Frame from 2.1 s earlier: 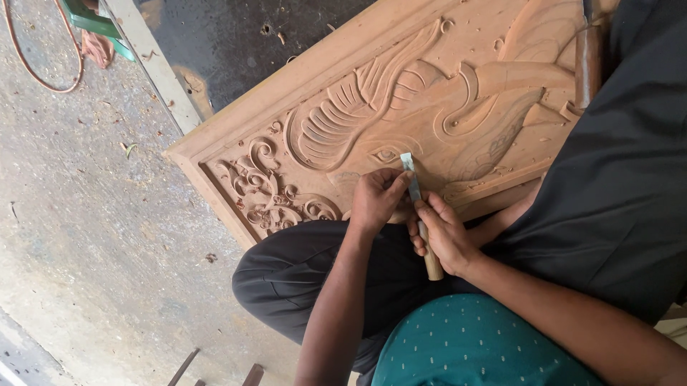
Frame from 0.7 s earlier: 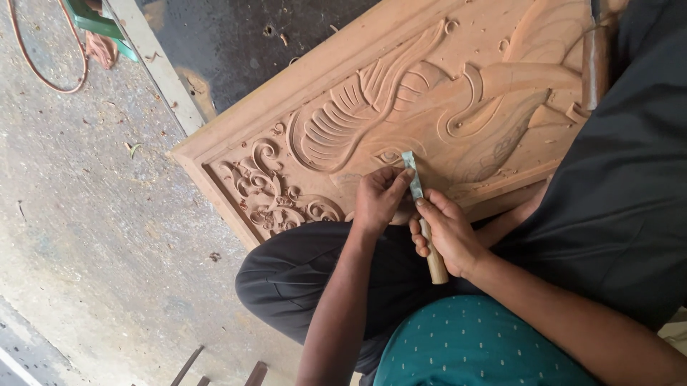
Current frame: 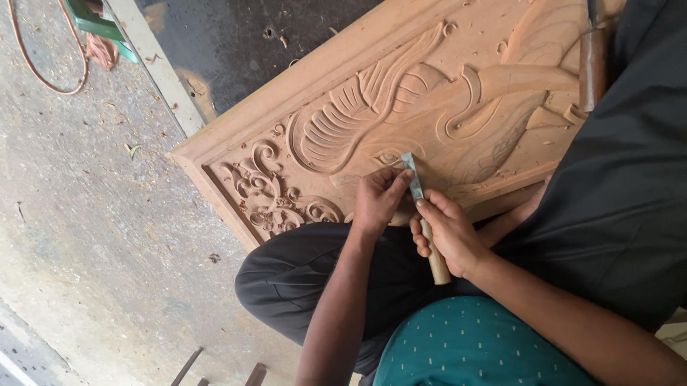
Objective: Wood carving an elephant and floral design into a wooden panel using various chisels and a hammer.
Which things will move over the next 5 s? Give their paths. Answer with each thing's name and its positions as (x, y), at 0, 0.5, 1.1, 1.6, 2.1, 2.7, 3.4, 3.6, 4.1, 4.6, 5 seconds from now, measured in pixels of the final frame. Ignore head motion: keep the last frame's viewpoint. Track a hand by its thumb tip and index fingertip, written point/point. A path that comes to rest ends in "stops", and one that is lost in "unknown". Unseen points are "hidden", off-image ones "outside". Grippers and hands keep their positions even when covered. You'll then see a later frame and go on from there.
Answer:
flat chisel with light wooden handle: (424, 218) (421, 218) (423, 218) (475, 198) (475, 199) (449, 215) (432, 219) (432, 219) (428, 216) (433, 220) (430, 215)
left hand: (409, 172)/(413, 177) (405, 171)/(409, 181) (405, 172)/(409, 179) (418, 185)/(415, 151) (420, 190)/(414, 148) (419, 178)/(422, 179) (416, 178)/(417, 179) stops
right hand: (417, 201)/(412, 206) (415, 200)/(411, 207) (416, 199)/(411, 205) (476, 181)/(462, 180) (474, 185)/(460, 183) (446, 201)/(437, 202) (428, 203)/(419, 207) stops

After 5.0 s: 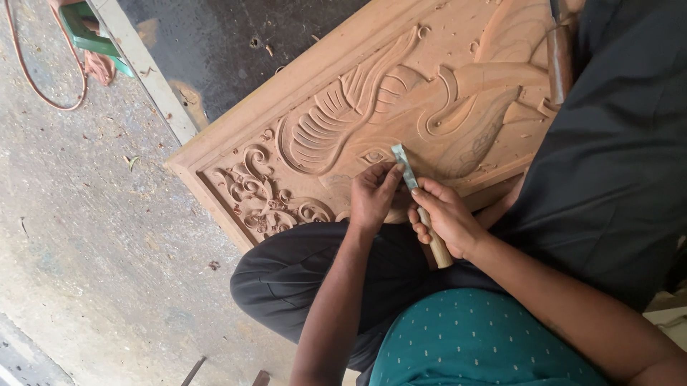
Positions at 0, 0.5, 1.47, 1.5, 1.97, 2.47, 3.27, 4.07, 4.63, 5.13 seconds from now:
flat chisel with light wooden handle: (421, 206) (429, 204) (467, 177) (467, 176) (489, 165) hidden hidden hidden hidden hidden
left hand: (401, 167)/(405, 168) (402, 166)/(406, 164) (421, 173)/(410, 132) (423, 175)/(413, 134) (429, 175)/(416, 136) (410, 175)/(406, 166) (443, 271)/(444, 244) (473, 258)/(486, 242) (475, 253)/(488, 239) (473, 246)/(487, 228)
right hand: (415, 190)/(410, 195) (423, 188)/(415, 192) (465, 164)/(452, 163) (466, 164)/(453, 162) (479, 161)/(471, 149) outside outside (415, 298)/(404, 268) (425, 301)/(413, 273) (416, 294)/(408, 265)

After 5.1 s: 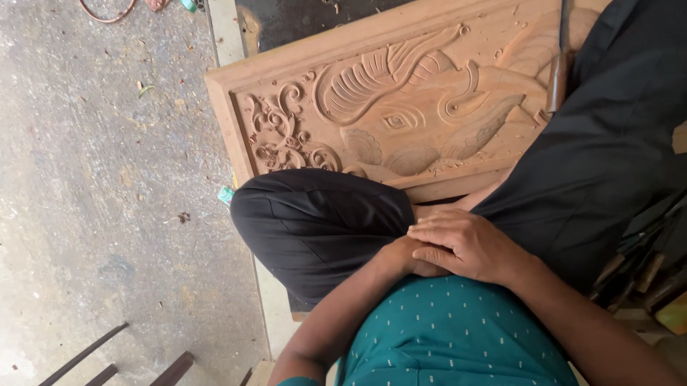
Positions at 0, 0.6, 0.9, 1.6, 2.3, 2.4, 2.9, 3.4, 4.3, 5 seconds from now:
flat chisel with light wooden handle: hidden hidden hidden (680, 211) (516, 183) (445, 186) (412, 189) stops
left hand: (452, 254)/(465, 240) (411, 265)/(417, 258) (426, 244)/(429, 230) (397, 180)/(378, 143) (400, 145)/(353, 109) (403, 146)/(345, 108) (408, 154)/(340, 109) (402, 156)/(338, 111) stops
right hand: (416, 255)/(410, 231) (416, 268)/(399, 237) (527, 222)/(523, 208) outside (520, 166)/(518, 159) (448, 166)/(439, 168) (410, 169)/(403, 173) (406, 166)/(400, 169) stops

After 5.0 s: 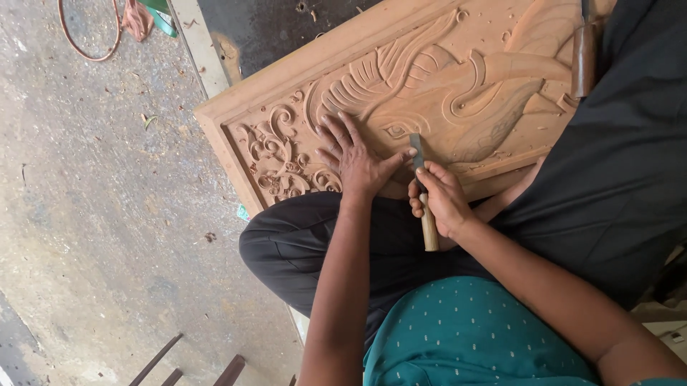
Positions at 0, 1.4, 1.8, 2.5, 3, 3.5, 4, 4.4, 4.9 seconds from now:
flat chisel with light wooden handle: (423, 193) (481, 115) (481, 99) (472, 130) (453, 139) (504, 123) hidden hidden hidden
left hand: (414, 156)/(339, 113) (429, 158)/(397, 104) (429, 156)/(416, 136) (404, 137)/(392, 110) (392, 116)/(366, 85) (406, 119)/(398, 100) (414, 125)/(410, 91) (444, 215)/(446, 205) (397, 252)/(410, 243)
right hand: (420, 169)/(413, 173) (483, 105)/(473, 100) (483, 93)/(474, 92) (466, 120)/(459, 108) (446, 128)/(436, 121) (506, 112)/(499, 102) outside (667, 163)/(685, 166) (577, 209)/(582, 204)

